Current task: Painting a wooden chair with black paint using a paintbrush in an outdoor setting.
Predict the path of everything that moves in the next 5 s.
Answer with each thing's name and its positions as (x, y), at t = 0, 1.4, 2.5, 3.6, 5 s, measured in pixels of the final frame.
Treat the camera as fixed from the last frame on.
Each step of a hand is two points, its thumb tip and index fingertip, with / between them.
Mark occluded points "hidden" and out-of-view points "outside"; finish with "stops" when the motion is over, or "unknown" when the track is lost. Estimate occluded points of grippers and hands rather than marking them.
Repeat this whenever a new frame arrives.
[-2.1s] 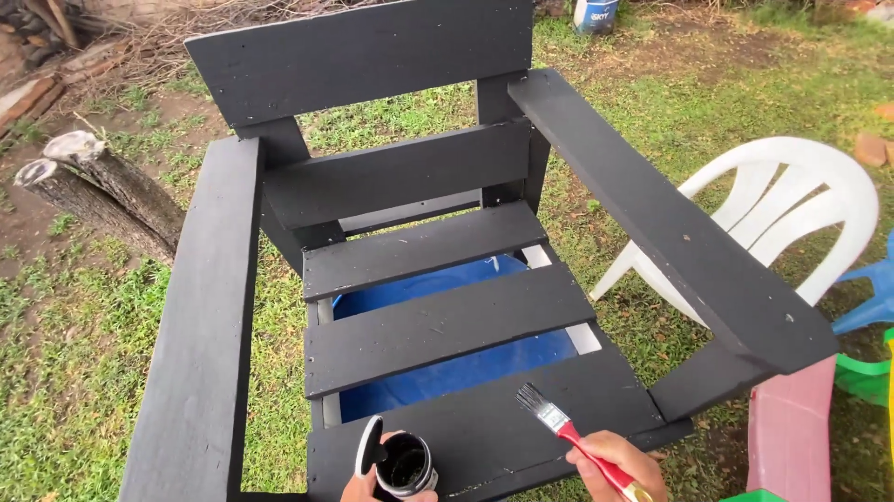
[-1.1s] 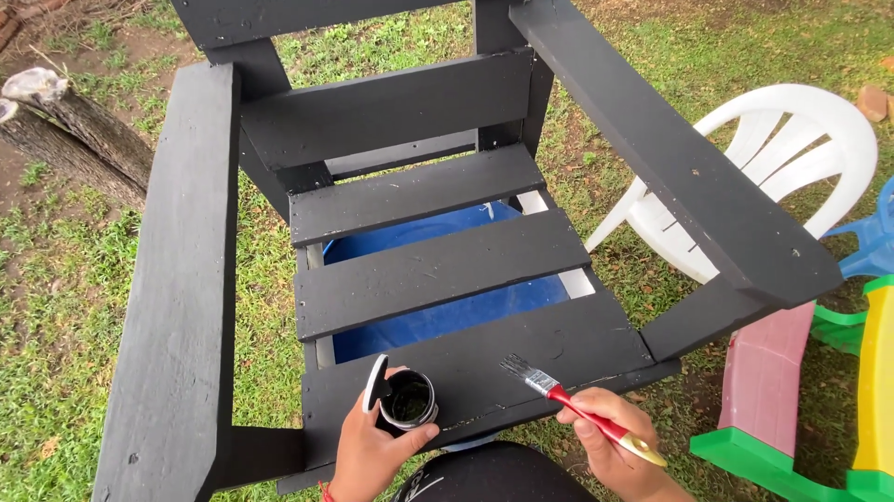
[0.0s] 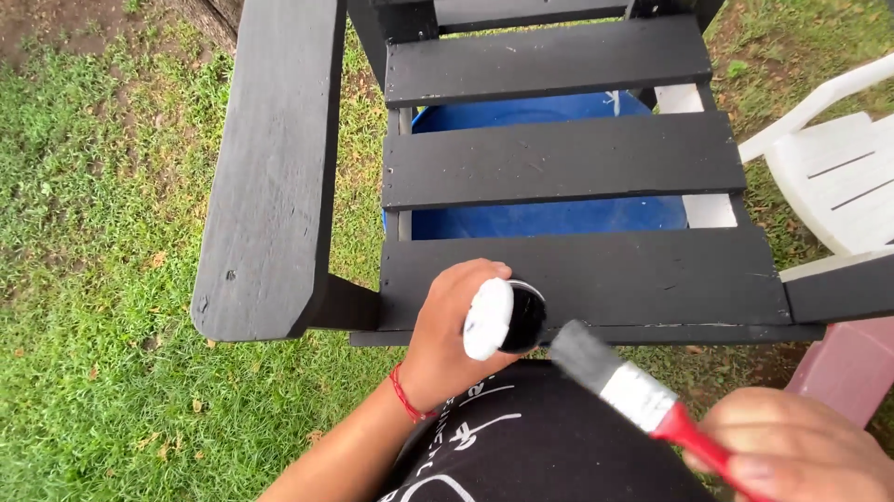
red-handled paintbrush: (677, 425) (591, 411) (678, 182) (510, 24) (451, 9)
small black paint jar with white flip lid: (511, 318) (529, 335) (498, 289) stops
left hand: (530, 347)/(506, 279) (534, 341)/(519, 293) (530, 324)/(495, 262) (528, 324)/(499, 261) (520, 321)/(496, 260)
right hand: (727, 466)/(705, 445) (551, 399)/(560, 369) (723, 172)/(706, 180) outside/(526, 14) (462, 0)/(464, 0)

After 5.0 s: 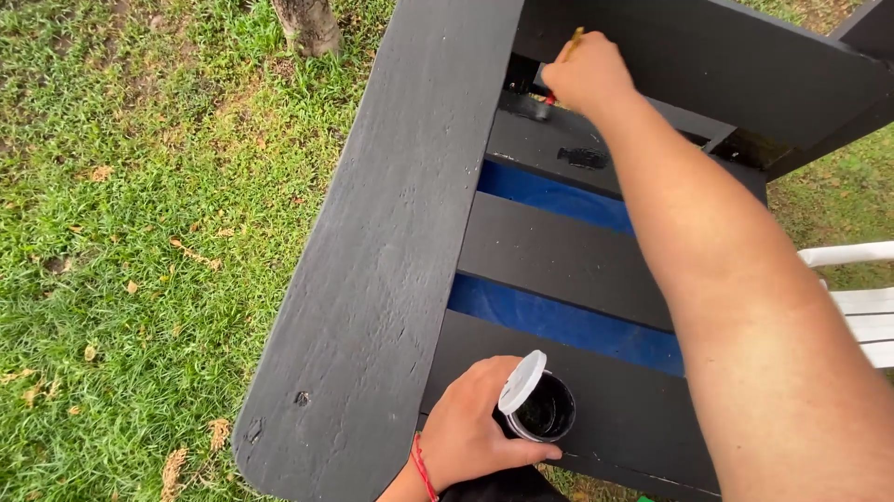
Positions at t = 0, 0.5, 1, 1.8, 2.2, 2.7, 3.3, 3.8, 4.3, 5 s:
red-handled paintbrush: (557, 79) (551, 82) (575, 99) (584, 96) (527, 47) (517, 79) (506, 74) (515, 75) (548, 75) (653, 120)
right hand: (571, 76)/(575, 78) (566, 68)/(568, 76) (580, 76)/(595, 95) (600, 94)/(596, 101) (528, 60)/(516, 59) (530, 83)/(526, 82) (519, 81)/(510, 85) (527, 72)/(517, 80) (557, 78)/(548, 92) (657, 111)/(656, 139)

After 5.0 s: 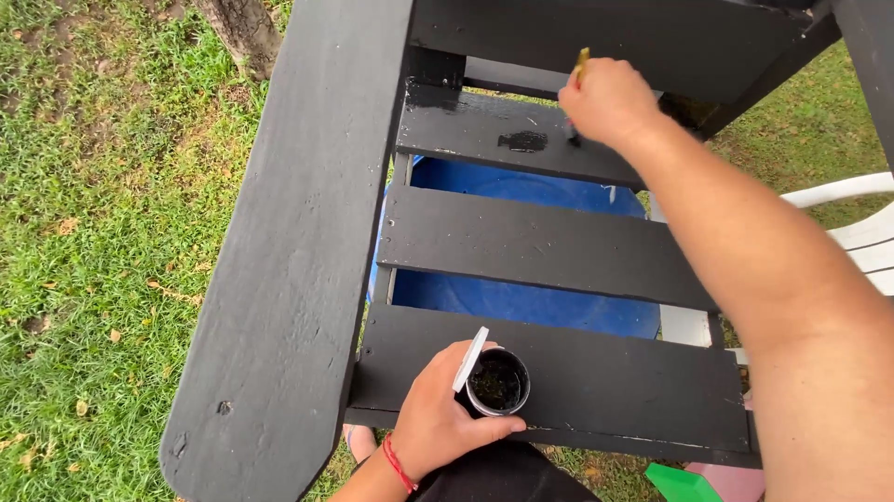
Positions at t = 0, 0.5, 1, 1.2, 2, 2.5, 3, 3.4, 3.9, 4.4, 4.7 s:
red-handled paintbrush: (577, 95) (490, 77) (545, 91) (517, 66) (592, 81) (663, 110) outside (560, 487) (535, 454) (551, 482) (555, 465)
small black paint jar with white flip lid: (494, 382) (493, 385) (493, 384) (494, 387) (498, 386) (494, 386) (491, 394) (494, 400) stops
left hand: (523, 425)/(499, 351) (522, 430)/(496, 354) (521, 430)/(497, 352) (522, 430)/(499, 354) (526, 426)/(500, 352) (517, 422)/(493, 350) (506, 423)/(491, 361) (504, 429)/(499, 367) (510, 432)/(503, 381) (511, 449)/(503, 368) (511, 450)/(503, 376)
right hand: (579, 86)/(583, 112) (497, 63)/(498, 84) (554, 72)/(560, 91) (525, 54)/(521, 71) (599, 69)/(600, 77) (668, 98)/(667, 120) outside/(644, 490) (537, 489)/(546, 467) (518, 463)/(521, 442) (530, 482)/(541, 467) (531, 464)/(542, 448)

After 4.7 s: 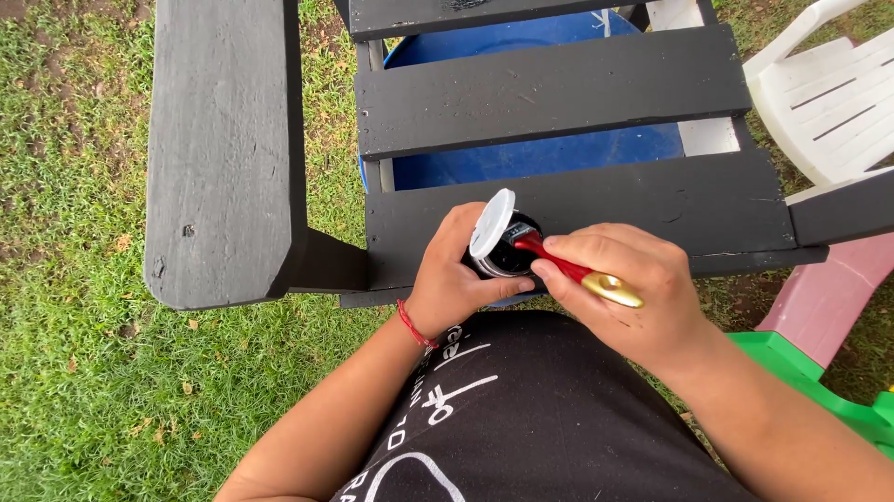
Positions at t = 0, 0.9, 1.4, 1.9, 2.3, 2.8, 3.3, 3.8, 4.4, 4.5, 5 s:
red-handled paintbrush: (564, 265) (590, 236) (629, 179) outside outside outside outside outside outside outside outside
small black paint jar with white flip lid: (507, 243) (502, 235) (492, 224) stops
left hand: (530, 284)/(507, 216) (527, 276)/(498, 202) (525, 260)/(488, 193) stops
right hand: (539, 271)/(548, 252) (582, 239)/(578, 225) (674, 152)/(661, 170) outside outside outside outside outside outside outside outside

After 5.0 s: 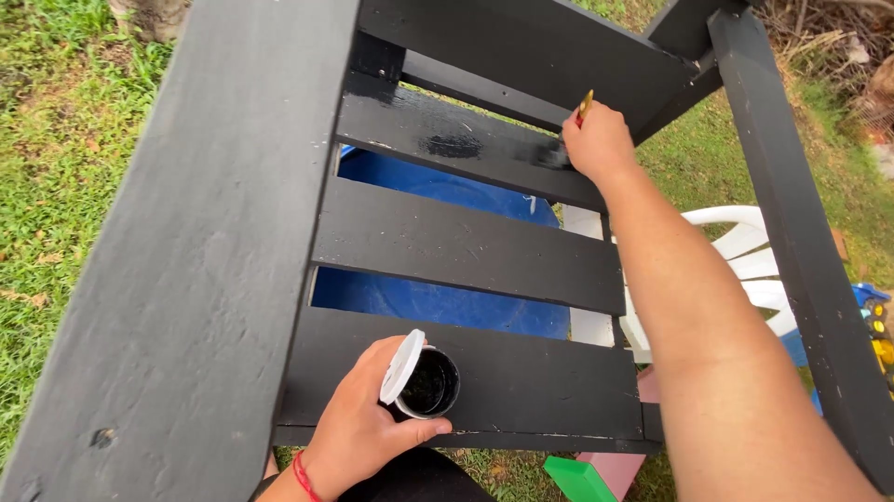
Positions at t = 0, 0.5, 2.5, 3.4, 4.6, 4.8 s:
red-handled paintbrush: (576, 125) (431, 92) (530, 113) (574, 125) (602, 131) (595, 108)
right hand: (577, 112)/(583, 134) (437, 81)/(434, 93) (543, 86)/(546, 107) (587, 110)/(591, 127) (612, 125)/(604, 134) (600, 104)/(600, 110)

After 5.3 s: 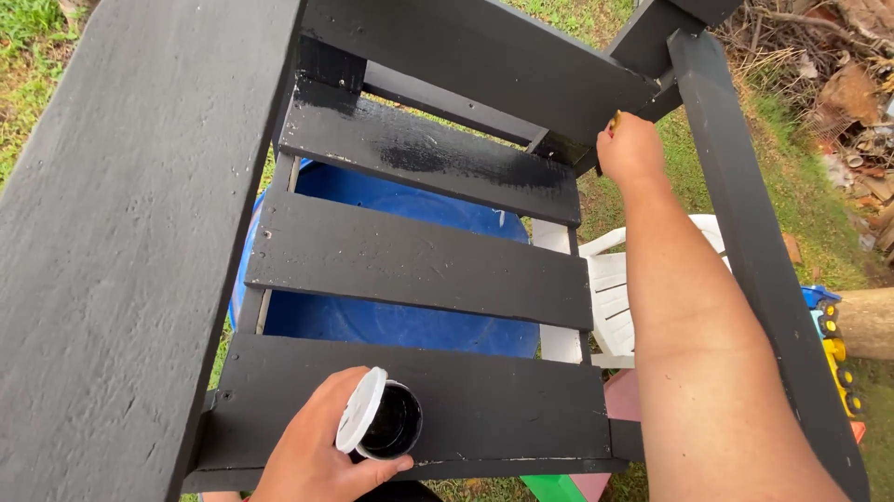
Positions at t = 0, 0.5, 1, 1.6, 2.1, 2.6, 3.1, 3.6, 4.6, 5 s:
red-handled paintbrush: (608, 144) (602, 157) (608, 171) (623, 500) outside outside outside outside (598, 345) (598, 210)
small black paint jar with white flip lid: (386, 420) (387, 419) (385, 419) (386, 474) outside outside outside outside (396, 425) (396, 418)
left hand: (409, 460)/(383, 376) (409, 460)/(385, 376) (409, 463)/(388, 379) outside/(388, 426) outside/(452, 493) outside/(455, 499) outside/(459, 493) outside/(457, 471) (425, 471)/(396, 387) (425, 463)/(396, 382)
right hand: (612, 136)/(614, 150) (606, 152)/(606, 154) (617, 164)/(619, 172) outside outside outside outside outside (639, 345)/(629, 360) (620, 213)/(612, 213)

